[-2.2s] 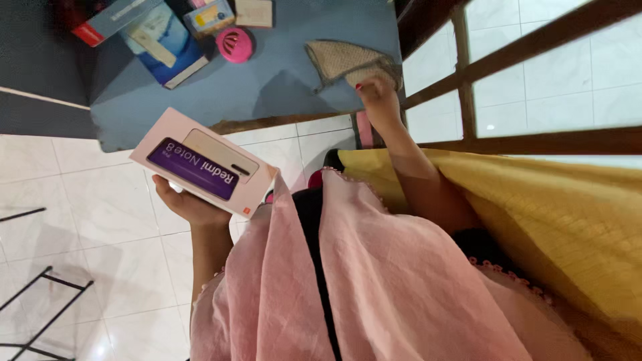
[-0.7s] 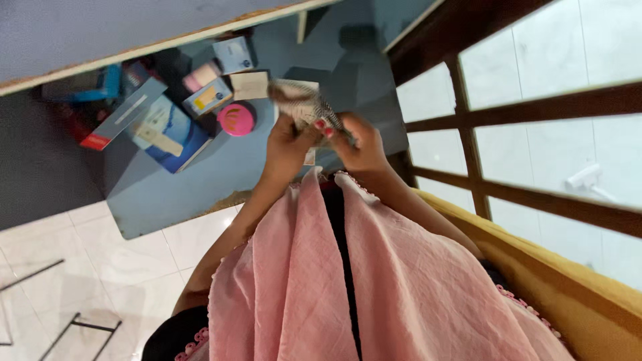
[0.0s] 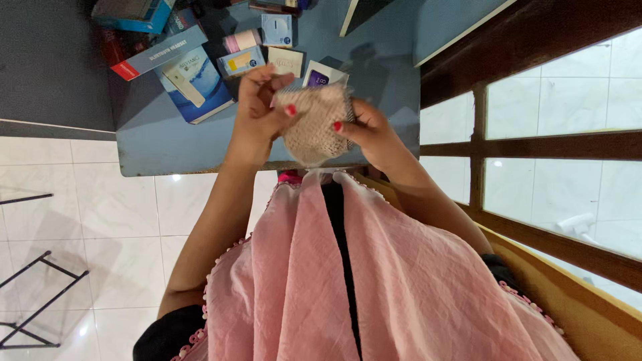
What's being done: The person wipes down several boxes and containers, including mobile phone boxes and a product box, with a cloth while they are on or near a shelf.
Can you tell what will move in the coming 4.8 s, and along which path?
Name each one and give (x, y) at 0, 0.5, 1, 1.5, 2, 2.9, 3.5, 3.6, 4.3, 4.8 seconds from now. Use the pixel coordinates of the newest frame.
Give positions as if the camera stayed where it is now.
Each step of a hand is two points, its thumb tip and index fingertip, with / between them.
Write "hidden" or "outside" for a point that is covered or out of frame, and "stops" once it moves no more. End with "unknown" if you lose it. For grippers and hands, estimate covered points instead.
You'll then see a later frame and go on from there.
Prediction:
white Redmi Note 8 phone box: (323, 80) (323, 80) (323, 80) (323, 80) (323, 80) (290, 76) (266, 87) (228, 62) (273, 181) (285, 255)
beige cloth with checkered trim: (315, 122) (310, 158) (280, 129) (297, 113) (300, 105) (393, 130) (277, 97) (228, 131) (277, 155) (299, 238)
left hand: (288, 112)/(274, 82) (304, 148)/(306, 136) (228, 98)/(228, 91) (244, 102)/(248, 105) (299, 132)/(307, 127) (284, 86)/(274, 53) (231, 69)/(272, 71) (200, 56)/(252, 55) (236, 128)/(276, 129) (252, 199)/(286, 190)
right hand: (336, 126)/(330, 116) (319, 153)/(319, 148) (350, 144)/(352, 142) (354, 98)/(351, 104) (300, 130)/(313, 99) (396, 142)/(397, 132) (259, 140)/(288, 85) (232, 170)/(224, 129) (268, 190)/(268, 156) (281, 263)/(291, 232)

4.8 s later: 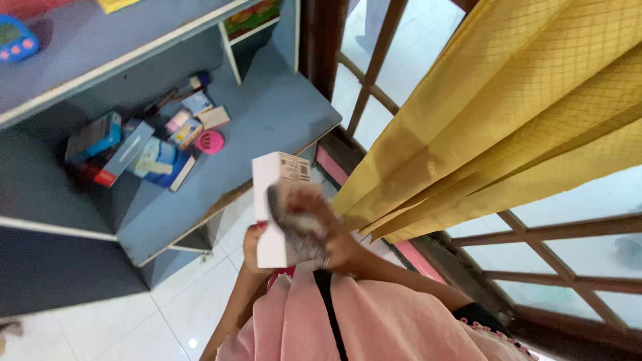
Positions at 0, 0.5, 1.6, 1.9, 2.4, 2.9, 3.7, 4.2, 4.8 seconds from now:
white Redmi Note 8 phone box: (281, 209) (176, 272) outside outside outside outside (88, 250) (77, 265) (25, 304)
beige cloth with checkered trim: (299, 221) (238, 243) (113, 285) (157, 250) (131, 272) (123, 201) (240, 162) (219, 198) (194, 209)
left hand: (256, 222)/(281, 208) (202, 267)/(227, 245) (3, 310)/(50, 259) (24, 300)/(71, 260) (41, 323)/(84, 287) outside (169, 228)/(169, 215) (174, 240)/(173, 227) (166, 257)/(99, 267)
right hand: (297, 252)/(289, 215) (239, 270)/(230, 235) (116, 319)/(103, 280) (153, 268)/(150, 256) (124, 276)/(109, 288) (132, 235)/(139, 207) (248, 173)/(259, 179) (213, 241)/(202, 217) (214, 244)/(202, 238)

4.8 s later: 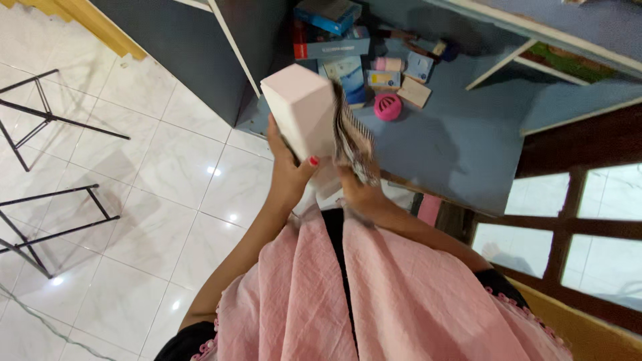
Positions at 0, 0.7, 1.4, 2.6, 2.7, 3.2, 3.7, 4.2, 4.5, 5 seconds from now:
white Redmi Note 8 phone box: (304, 125) (251, 124) (129, 91) (139, 77) (177, 84) (160, 116) (140, 130) (121, 128) (118, 142) (140, 146)
beige cloth with checkered trim: (354, 138) (288, 172) (249, 115) (186, 103) (223, 72) (207, 83) (147, 69) (173, 70) (152, 95) (104, 109)
left hand: (320, 155)/(271, 109) (255, 140)/(276, 131) (98, 110)/(147, 91) (102, 80)/(147, 73) (130, 82)/(169, 80) (143, 117)/(155, 98) (110, 130)/(139, 120) (105, 141)/(117, 96) (105, 156)/(119, 101) (130, 168)/(126, 135)
right hand: (338, 174)/(337, 162) (299, 198)/(290, 168) (254, 137)/(263, 115) (183, 136)/(180, 102) (208, 114)/(207, 105) (193, 123)/(201, 113) (150, 113)/(139, 105) (179, 98)/(183, 87) (156, 123)/(158, 103) (118, 137)/(104, 94)

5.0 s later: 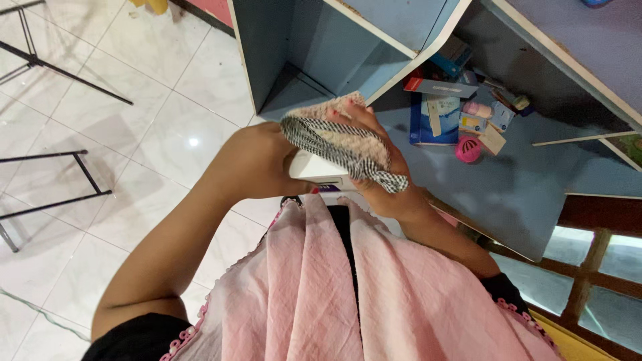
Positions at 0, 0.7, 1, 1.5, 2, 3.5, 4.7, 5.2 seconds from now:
white Redmi Note 8 phone box: (321, 170) (322, 173) (315, 148) (393, 207) (507, 238) (501, 145) (523, 110) (495, 135)
beige cloth with checkered trim: (336, 140) (357, 131) (363, 120) (428, 167) (522, 200) (509, 183) (483, 166) (496, 174)
left hand: (308, 193)/(304, 154) (307, 188)/(307, 124) (307, 173)/(299, 114) (381, 222)/(382, 186) (494, 248)/(514, 200) (504, 131)/(505, 126) (519, 102)/(515, 111) (501, 129)/(498, 133)
right hand: (343, 173)/(344, 125) (363, 163)/(357, 138) (364, 156)/(355, 144) (434, 197)/(436, 156) (520, 230)/(522, 210) (482, 202)/(473, 197) (459, 182)/(484, 159) (464, 204)/(503, 173)

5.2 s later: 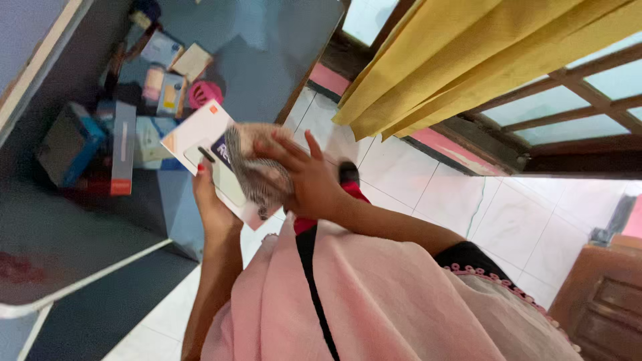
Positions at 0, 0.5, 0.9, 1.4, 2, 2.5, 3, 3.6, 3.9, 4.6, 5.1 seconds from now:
white Redmi Note 8 phone box: (216, 160) (245, 156) (286, 152) (333, 141) (290, 180) (245, 177) (203, 213) (219, 291) (209, 302) (220, 304) (215, 266)
beige cloth with checkered trim: (259, 168) (280, 192) (323, 176) (352, 188) (304, 145) (301, 162) (285, 161) (247, 221) (253, 246) (277, 256) (288, 212)
left hand: (204, 165)/(216, 147) (219, 155)/(241, 142) (267, 152)/(289, 137) (306, 146)/(333, 130) (252, 160)/(272, 137) (217, 175)/(223, 160) (165, 248)/(186, 202) (191, 341)/(184, 294) (185, 350)/(177, 305) (209, 357)/(187, 326) (203, 313)/(198, 264)
right hand: (286, 203)/(256, 168) (306, 220)/(273, 210) (340, 205)/(318, 184) (363, 215)/(344, 203) (323, 186)/(300, 157) (295, 178)/(293, 179) (294, 174)/(298, 181) (271, 222)/(253, 221) (294, 248)/(275, 242) (322, 252)/(299, 248) (316, 207)/(296, 206)

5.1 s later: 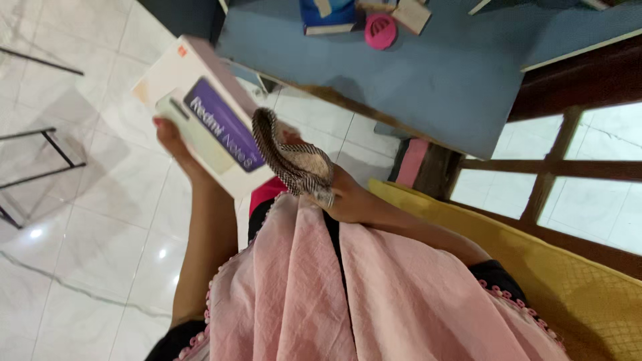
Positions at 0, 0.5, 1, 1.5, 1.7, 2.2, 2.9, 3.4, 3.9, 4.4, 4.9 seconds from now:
white Redmi Note 8 phone box: (209, 118) (286, 123) (248, 119) (200, 96) (186, 89) (175, 76) (194, 50) (252, 37) outside (307, 40) (332, 33)
beige cloth with checkered trim: (291, 160) (315, 125) (263, 115) (202, 104) (192, 98) (197, 71) (265, 48) (319, 27) (375, 21) (353, 44) (378, 29)
left hand: (161, 127)/(202, 102) (255, 112)/(281, 99) (210, 96)/(228, 97) (171, 75)/(184, 79) (159, 71)/(168, 70) (135, 54)/(158, 53) (132, 30)/(174, 10) (193, 18)/outside (312, 43)/outside (311, 46)/(296, 6) (335, 24)/(333, 3)
right hand: (309, 182)/(300, 165) (326, 149)/(314, 114) (270, 157)/(249, 120) (212, 141)/(191, 95) (204, 127)/(187, 85) (214, 105)/(191, 62) (255, 70)/(245, 38) (295, 75)/(283, 39) (319, 45)/(345, 13) (338, 63)/(340, 40) (365, 54)/(368, 35)

